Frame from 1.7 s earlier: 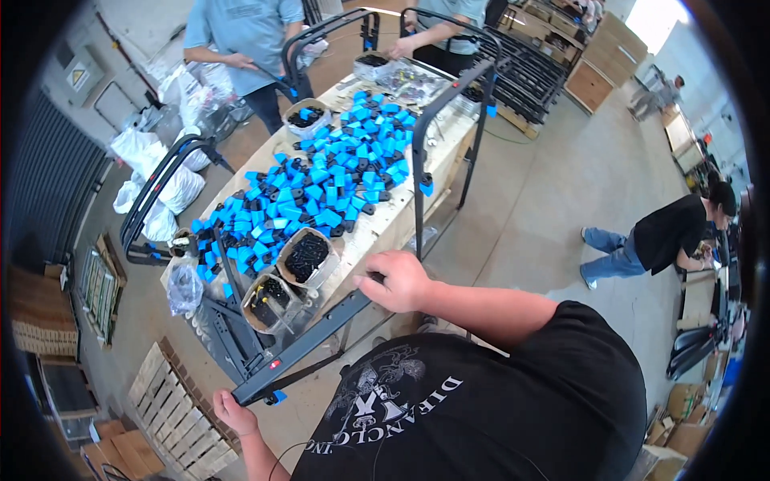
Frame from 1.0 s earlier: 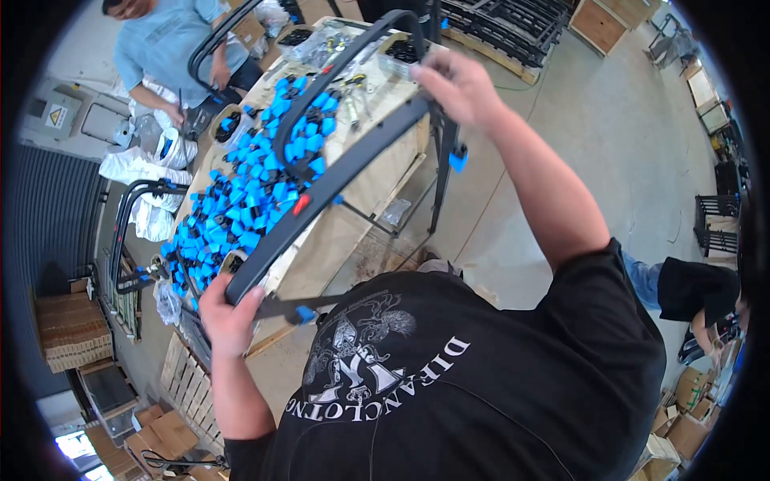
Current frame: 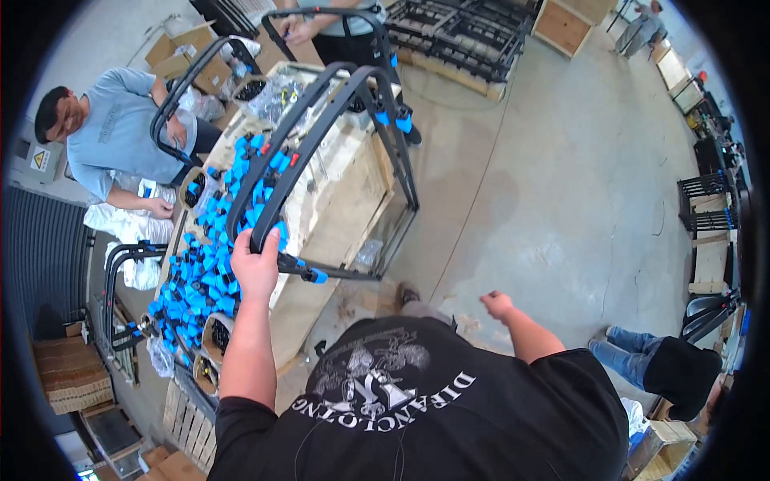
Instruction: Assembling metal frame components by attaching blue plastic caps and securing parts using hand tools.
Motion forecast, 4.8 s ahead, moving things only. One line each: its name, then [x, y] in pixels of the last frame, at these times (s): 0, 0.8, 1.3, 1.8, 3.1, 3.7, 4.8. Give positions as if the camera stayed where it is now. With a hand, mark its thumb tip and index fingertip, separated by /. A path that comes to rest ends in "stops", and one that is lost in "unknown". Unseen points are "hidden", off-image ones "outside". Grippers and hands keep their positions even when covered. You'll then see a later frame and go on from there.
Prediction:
black metal frame with blue caps: [310, 142] [266, 157] stops
left hand: [275, 236]/[262, 235] [334, 339]/[327, 335] [426, 253]/[416, 250] [416, 151]/[410, 152] [510, 46]/[505, 50] [511, 34]/[512, 36] [505, 11]/[508, 13]
right hand: [476, 302]/[485, 304] [456, 334]/[458, 336] [532, 270]/[525, 276] [568, 199]/[558, 206] [595, 86]/[597, 93] [568, 44]/[571, 48] outside

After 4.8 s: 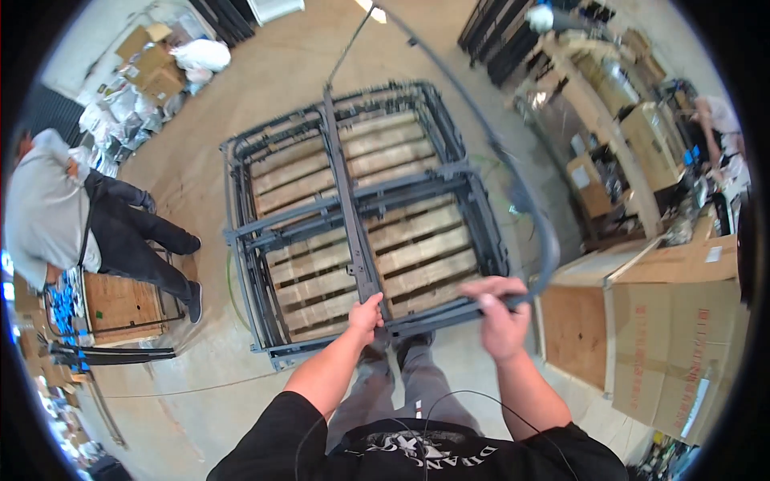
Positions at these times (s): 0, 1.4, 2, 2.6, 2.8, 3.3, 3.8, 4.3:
black U-shaped metal frame: [439, 315] outside [112, 476] outside [115, 477] [83, 449] [73, 430] [59, 395]
left hand: [380, 295]/[376, 305] outside outside outside outside unknown
right hand: [489, 295]/[491, 297] outside [127, 480]/[123, 473] [99, 463]/[97, 459] [95, 460]/[93, 458] [71, 418]/[69, 418] [63, 407]/[62, 405] [60, 383]/[59, 384]

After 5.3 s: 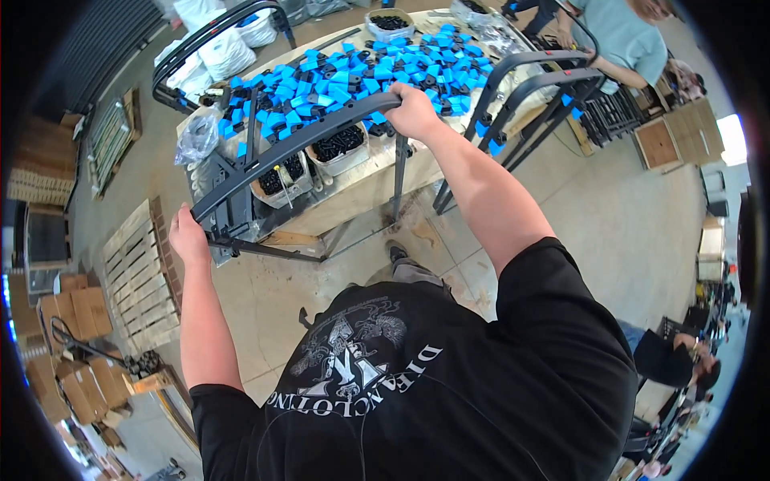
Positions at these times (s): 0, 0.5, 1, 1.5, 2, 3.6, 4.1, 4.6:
black U-shaped metal frame: [289, 144] [265, 97] stops
left hand: [183, 208]/[192, 211] [279, 339]/[279, 343] [351, 359]/[352, 365] [300, 223]/[299, 229] [258, 207]/[261, 209] stops
right hand: [380, 116]/[389, 101] [426, 309]/[437, 306] [473, 318]/[467, 321] [418, 241]/[422, 239] [408, 212]/[412, 209] [400, 196]/[404, 193] stops

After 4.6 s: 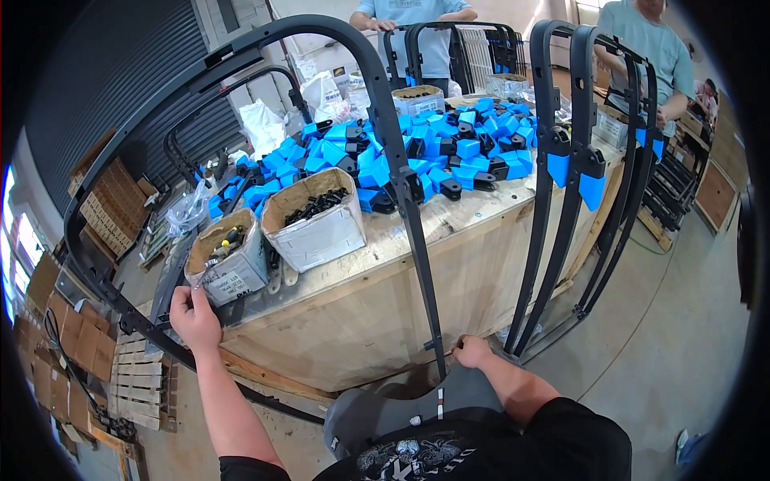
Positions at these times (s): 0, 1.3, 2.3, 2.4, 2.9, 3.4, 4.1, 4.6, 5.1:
small bunch of black bolts: hidden hidden hidden hidden hidden [313, 207] [291, 192] [381, 322] [432, 391]
left hand: [196, 284]/[198, 298] [198, 284]/[199, 297] [209, 284]/[208, 300] [204, 289]/[204, 304] [319, 205]/[312, 193] [316, 215]/[317, 209] [287, 188]/[291, 184] [370, 328]/[373, 321] [418, 393]/[417, 378]
right hand: [455, 351]/[460, 349] [453, 351]/[459, 349] [439, 156]/[441, 165] [426, 161]/[431, 172] [407, 190]/[418, 187] [409, 190]/[418, 189] [409, 189]/[417, 190] [488, 213]/[485, 213] [430, 366]/[424, 381]

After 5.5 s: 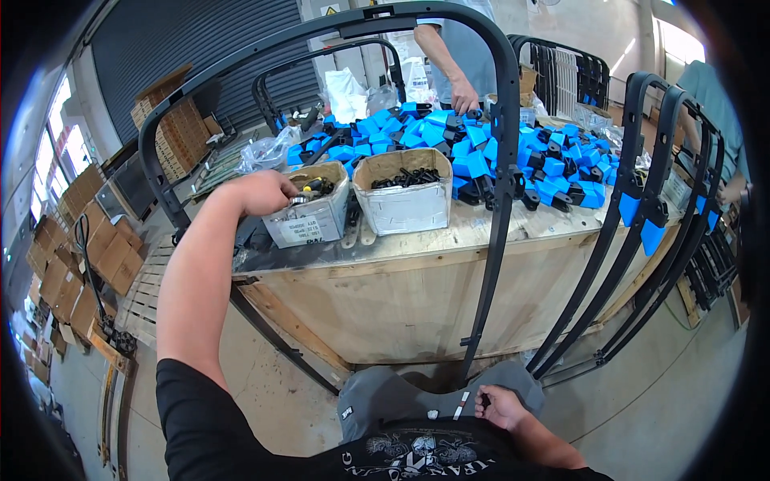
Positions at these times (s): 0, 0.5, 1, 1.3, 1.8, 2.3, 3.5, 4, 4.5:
small black nuts: hidden hidden [303, 191] [278, 146] [476, 391] [386, 221] hidden hidden hidden
blue and black plastic cap: hidden hidden hidden hidden hidden [562, 199] [543, 183] [538, 232] [448, 387]
blue and black plastic cap: hidden hidden hidden hidden hidden hidden [550, 195] [565, 229] hidden
left hand: [279, 205]/[292, 194] [285, 207]/[300, 205] [288, 204]/[300, 203] [283, 164]/[287, 156] [472, 390]/[476, 376] [406, 212]/[401, 214] [414, 221]/[406, 222] [410, 228]/[402, 229] [458, 403]/[463, 390]
right hand: [481, 389]/[480, 395] [476, 390]/[475, 396] [472, 386]/[472, 391] [472, 382]/[470, 388] [472, 366]/[465, 378] [549, 213]/[557, 229] [553, 208]/[569, 203] [543, 262]/[548, 261] [472, 398]/[466, 375]

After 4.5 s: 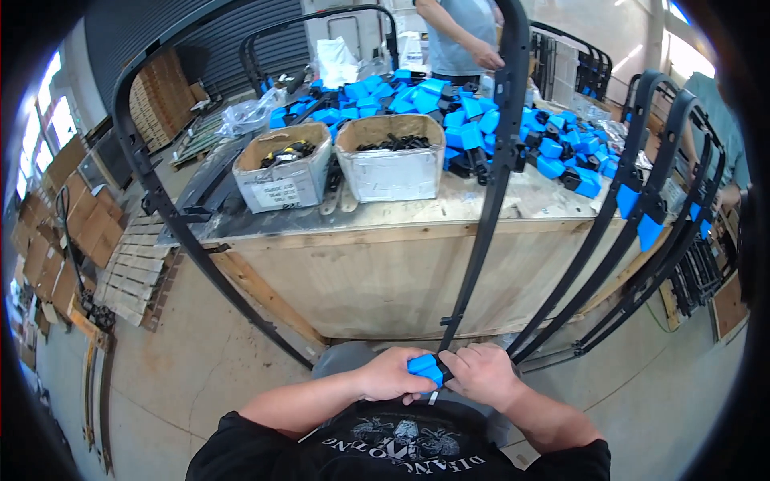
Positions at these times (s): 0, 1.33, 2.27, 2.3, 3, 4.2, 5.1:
small bunch of black bolts: hidden [464, 372] hidden hidden hidden [534, 159] hidden
blue and black plastic cap: [427, 369] [184, 232] [412, 361] [412, 362] [434, 309] [515, 180] [513, 185]
left hand: [438, 387]/[443, 373] [190, 223]/[169, 217] [429, 366]/[427, 355] [428, 366]/[427, 355] [453, 315]/[446, 301] [524, 199]/[495, 186] [525, 191]/[494, 189]
right hand: [452, 382]/[447, 357] [452, 370]/[454, 371] [436, 340]/[419, 354] [436, 341]/[418, 354] [484, 308]/[477, 314] [545, 147]/[539, 163] [524, 128]/[520, 165]

